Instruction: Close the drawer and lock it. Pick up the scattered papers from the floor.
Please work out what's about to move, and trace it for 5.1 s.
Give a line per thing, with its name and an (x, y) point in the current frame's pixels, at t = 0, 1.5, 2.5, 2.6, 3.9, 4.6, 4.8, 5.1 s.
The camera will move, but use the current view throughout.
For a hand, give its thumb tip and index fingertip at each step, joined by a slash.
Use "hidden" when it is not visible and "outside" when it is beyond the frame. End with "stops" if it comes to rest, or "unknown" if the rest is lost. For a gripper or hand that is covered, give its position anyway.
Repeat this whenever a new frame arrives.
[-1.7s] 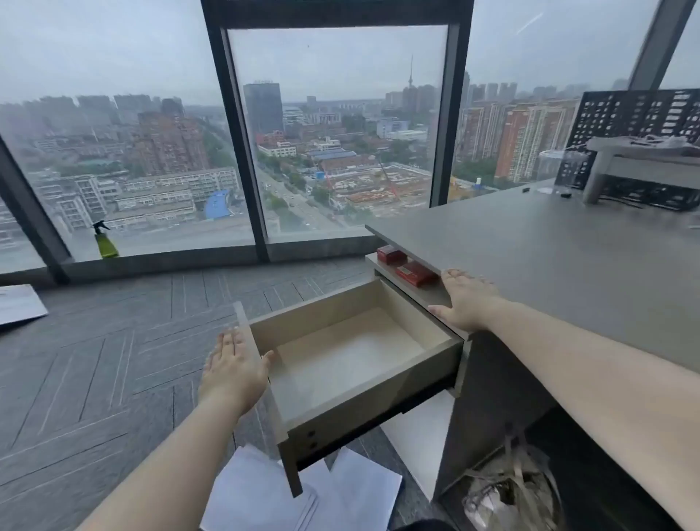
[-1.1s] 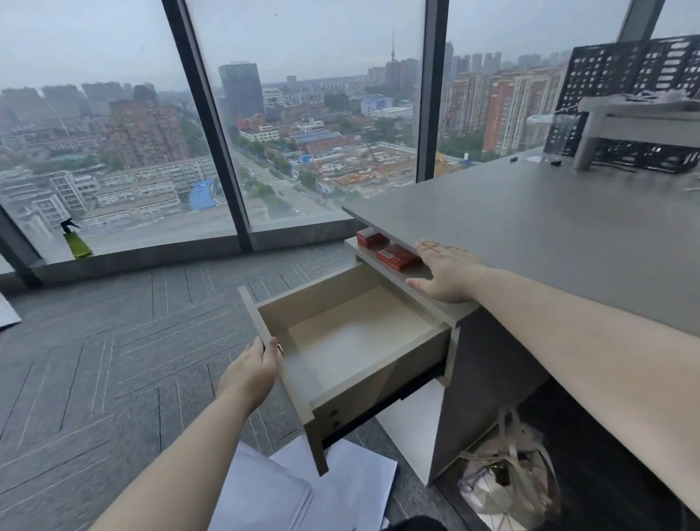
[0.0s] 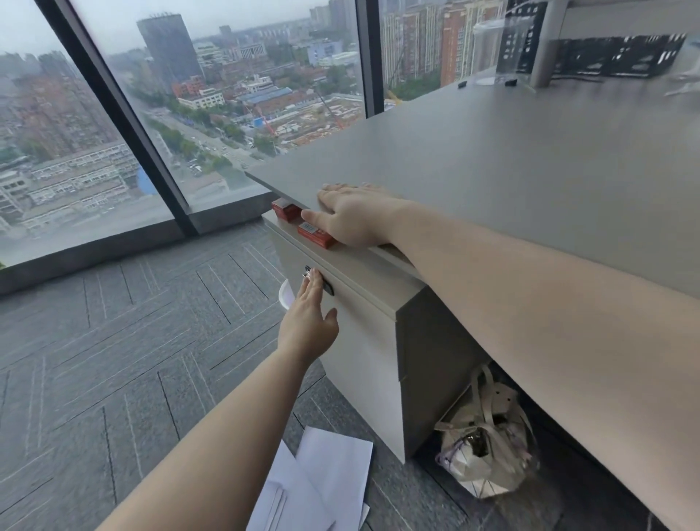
stack of white papers: (310, 485) (310, 485) (310, 485) (310, 485) (310, 485) (310, 485) (310, 485) (270, 510)
left hand: (332, 306)/(313, 266) (296, 290)/(303, 283) (304, 274)/(303, 288) (305, 274)/(303, 289) (240, 426)/(237, 417) outside outside outside
right hand: (304, 207)/(322, 193) (299, 214)/(317, 201) (303, 225)/(319, 203) (303, 226)/(319, 204) (270, 375)/(265, 347) (333, 487)/(339, 466) (344, 490)/(355, 468) (345, 490)/(360, 469)

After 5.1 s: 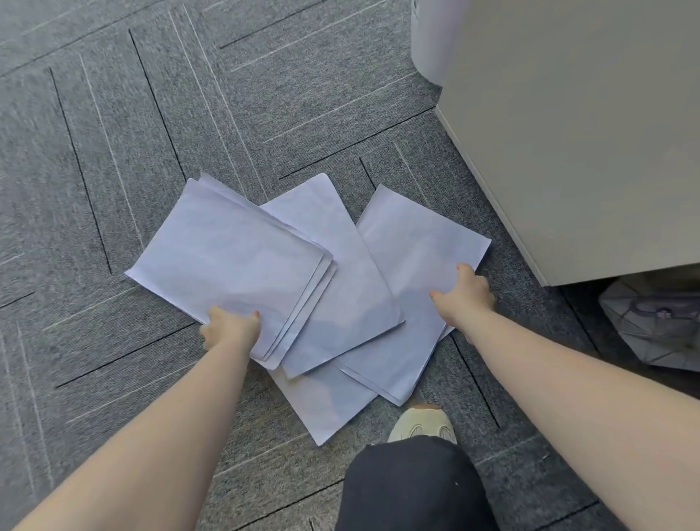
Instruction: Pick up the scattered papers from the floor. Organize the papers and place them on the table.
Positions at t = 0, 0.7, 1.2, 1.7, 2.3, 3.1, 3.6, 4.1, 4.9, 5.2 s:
stack of white papers: (315, 285) (310, 268) (332, 279) (341, 255) (328, 253) hidden hidden hidden hidden hidden
left hand: (256, 312)/(219, 314) (262, 311)/(259, 288) (280, 288)/(230, 270) (291, 283)/(267, 278) (319, 294)/(277, 273) outside unknown
right hand: (435, 290)/(459, 269) (427, 274)/(425, 277) (438, 318)/(460, 324) (412, 280)/(415, 278) (384, 289)/(387, 275) outside unknown

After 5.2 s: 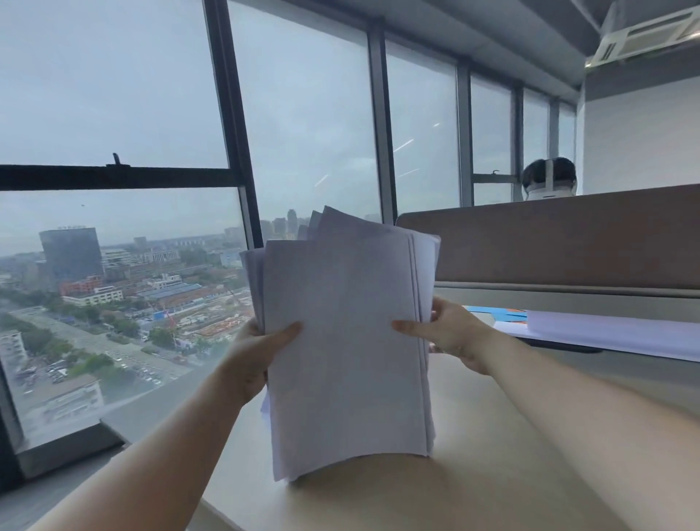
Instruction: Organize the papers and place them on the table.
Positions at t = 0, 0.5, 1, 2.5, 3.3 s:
stack of white papers: (348, 345) (353, 342) (359, 334) (382, 350) (390, 387)
left hand: (302, 325)/(301, 317) (316, 289)/(307, 282) (291, 256)/(300, 279) (335, 372)/(334, 386) (344, 383)/(329, 366)
right hand: (392, 323)/(400, 309) (397, 285)/(402, 275) (378, 267)/(391, 249) (408, 382)/(409, 375) (420, 391)/(435, 389)

